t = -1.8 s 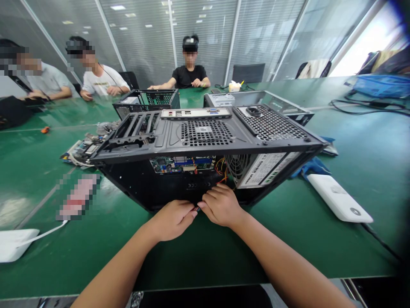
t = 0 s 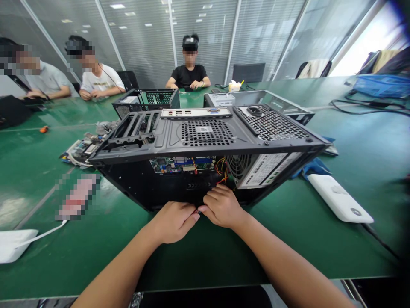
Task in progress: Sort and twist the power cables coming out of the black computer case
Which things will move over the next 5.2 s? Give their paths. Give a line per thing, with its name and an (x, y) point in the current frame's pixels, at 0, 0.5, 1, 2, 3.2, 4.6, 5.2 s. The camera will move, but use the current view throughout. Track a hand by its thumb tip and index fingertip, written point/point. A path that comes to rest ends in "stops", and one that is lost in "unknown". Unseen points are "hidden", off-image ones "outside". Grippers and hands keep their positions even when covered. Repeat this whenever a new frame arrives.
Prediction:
left hand: (198, 215)/(190, 222) (197, 212)/(190, 216) (197, 212)/(190, 215) (196, 208)/(190, 211) stops
right hand: (197, 207)/(209, 208) (198, 204)/(209, 206) (198, 203)/(209, 206) stops

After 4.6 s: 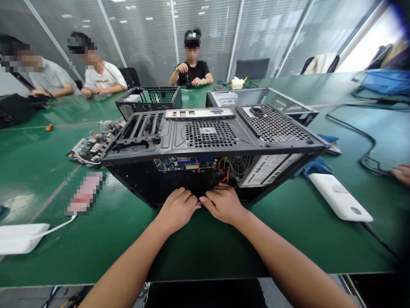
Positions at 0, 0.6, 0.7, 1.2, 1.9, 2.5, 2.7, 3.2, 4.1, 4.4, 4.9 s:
left hand: (200, 205)/(192, 206) (199, 205)/(192, 208) (199, 205)/(192, 207) (199, 205)/(192, 206) (199, 205)/(193, 207) (199, 204)/(191, 206) (199, 204)/(191, 206) (199, 204)/(191, 206) (198, 204)/(191, 206) (199, 205)/(192, 207) (198, 207)/(202, 218)

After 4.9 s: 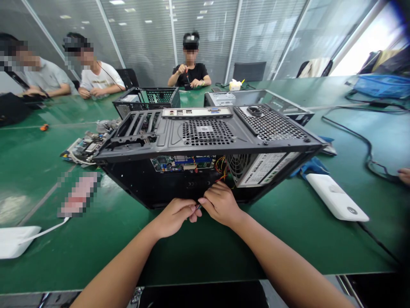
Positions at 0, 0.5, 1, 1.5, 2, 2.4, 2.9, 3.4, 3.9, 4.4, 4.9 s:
multicolored power cable bundle: (198, 204) (199, 211) (201, 214) (203, 214) stops
left hand: (196, 207)/(199, 219) (198, 206)/(196, 221) (202, 210)/(201, 226) (203, 212)/(200, 229) (205, 215)/(197, 233) (208, 219)/(200, 237) (203, 217)/(203, 239) (197, 221)/(201, 238) (204, 217)/(202, 243) (207, 221)/(202, 239) (211, 223)/(202, 238)
right hand: (200, 198)/(209, 206) (204, 207)/(208, 208) (205, 208)/(209, 208) (204, 205)/(210, 210) (205, 208)/(209, 210) (203, 206)/(209, 210) (208, 211)/(210, 212) (209, 213)/(209, 212) (209, 213)/(208, 211) (212, 212)/(209, 211) (203, 209)/(208, 210)

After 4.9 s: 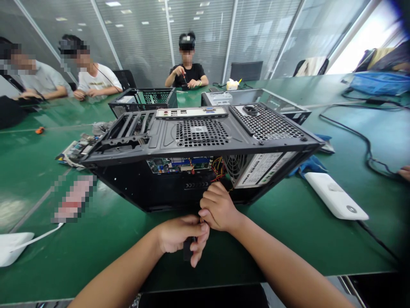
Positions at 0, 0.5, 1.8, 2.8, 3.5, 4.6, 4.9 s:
multicolored power cable bundle: (201, 219) (194, 207) (199, 201) (200, 199) (203, 195) stops
left hand: (208, 226)/(199, 242) (194, 212)/(184, 226) (192, 211)/(191, 224) (197, 215)/(190, 228) (197, 215)/(191, 225) (197, 215)/(193, 225) (197, 213)/(193, 219)
right hand: (200, 212)/(206, 212) (196, 206)/(193, 202) (206, 186)/(205, 194) (196, 195)/(194, 202) (193, 200)/(198, 206) (196, 197)/(201, 205) (196, 197)/(199, 205)

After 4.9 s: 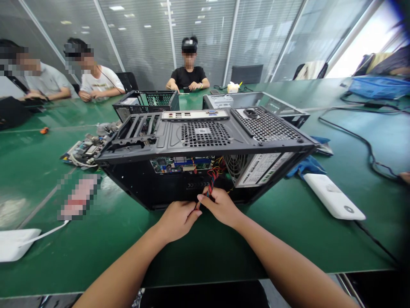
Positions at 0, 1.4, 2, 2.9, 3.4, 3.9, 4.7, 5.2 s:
left hand: (199, 211)/(195, 217) (199, 211)/(195, 215) (198, 210)/(194, 213) (198, 211)/(193, 214) (198, 210)/(193, 213) (199, 210)/(193, 215) (200, 217)/(194, 229) (201, 221)/(196, 230)

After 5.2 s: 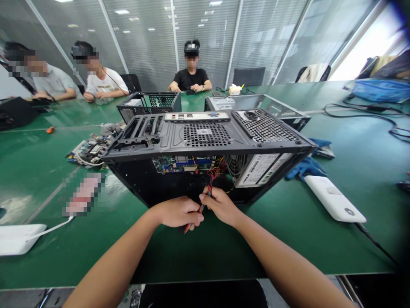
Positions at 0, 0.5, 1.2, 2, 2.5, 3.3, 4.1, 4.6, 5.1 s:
multicolored power cable bundle: (206, 194) (206, 194) (205, 196) (205, 196) (206, 194) (205, 191) (203, 189) (202, 186) (204, 184)
left hand: (202, 219)/(197, 229) (204, 220)/(197, 228) (200, 216)/(199, 226) (197, 211)/(193, 220) (201, 209)/(197, 220) (203, 203)/(203, 213) (194, 203)/(192, 212) (192, 199)/(190, 208) (200, 195)/(200, 203)
right hand: (199, 196)/(205, 202) (198, 196)/(205, 204) (199, 195)/(205, 202) (199, 194)/(203, 201) (203, 192)/(205, 197) (204, 185)/(203, 191) (201, 187)/(201, 193) (200, 185)/(200, 191) (203, 180)/(203, 186)

